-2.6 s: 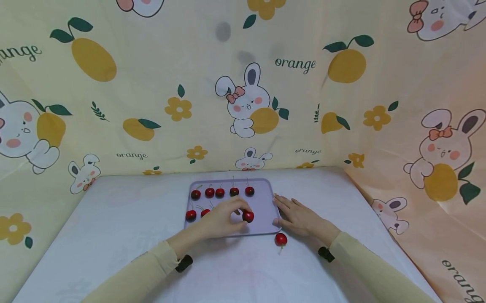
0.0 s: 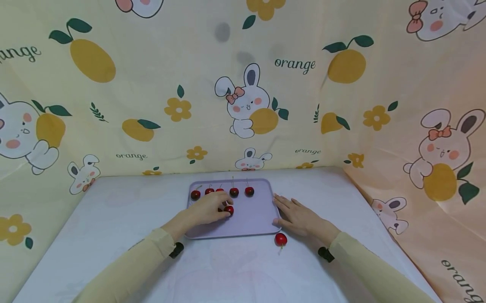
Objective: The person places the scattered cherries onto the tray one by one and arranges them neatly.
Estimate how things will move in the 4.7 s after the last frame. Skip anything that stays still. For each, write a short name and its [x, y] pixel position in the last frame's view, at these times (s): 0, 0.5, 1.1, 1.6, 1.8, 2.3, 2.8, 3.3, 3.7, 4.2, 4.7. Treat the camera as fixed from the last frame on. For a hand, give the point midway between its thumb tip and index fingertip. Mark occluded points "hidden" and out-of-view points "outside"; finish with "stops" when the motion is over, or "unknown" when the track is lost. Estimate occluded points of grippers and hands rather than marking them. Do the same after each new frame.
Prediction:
red cherry with stem: [281, 240] [281, 240] [281, 240] [281, 240] [281, 240] [280, 241] [280, 241] [279, 245] [279, 248] [279, 250] [280, 252]
left hand: [236, 210] [249, 213] [276, 234] [285, 241] [285, 241] [285, 242] [285, 242] [285, 244] [285, 249] stops

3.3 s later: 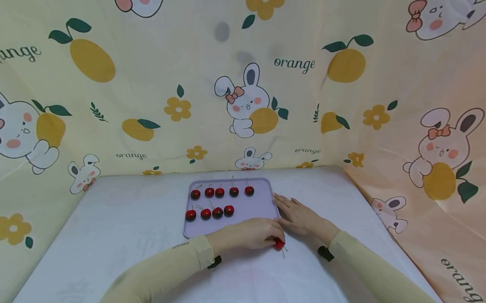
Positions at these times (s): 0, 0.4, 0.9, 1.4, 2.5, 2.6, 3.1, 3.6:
red cherry with stem: [279, 244] [279, 247] [278, 249] [280, 251] [264, 226] [261, 222] [248, 211] [243, 210]
left hand: [284, 243] [285, 248] [283, 250] [283, 251] [269, 229] [266, 225] [254, 213] [248, 211]

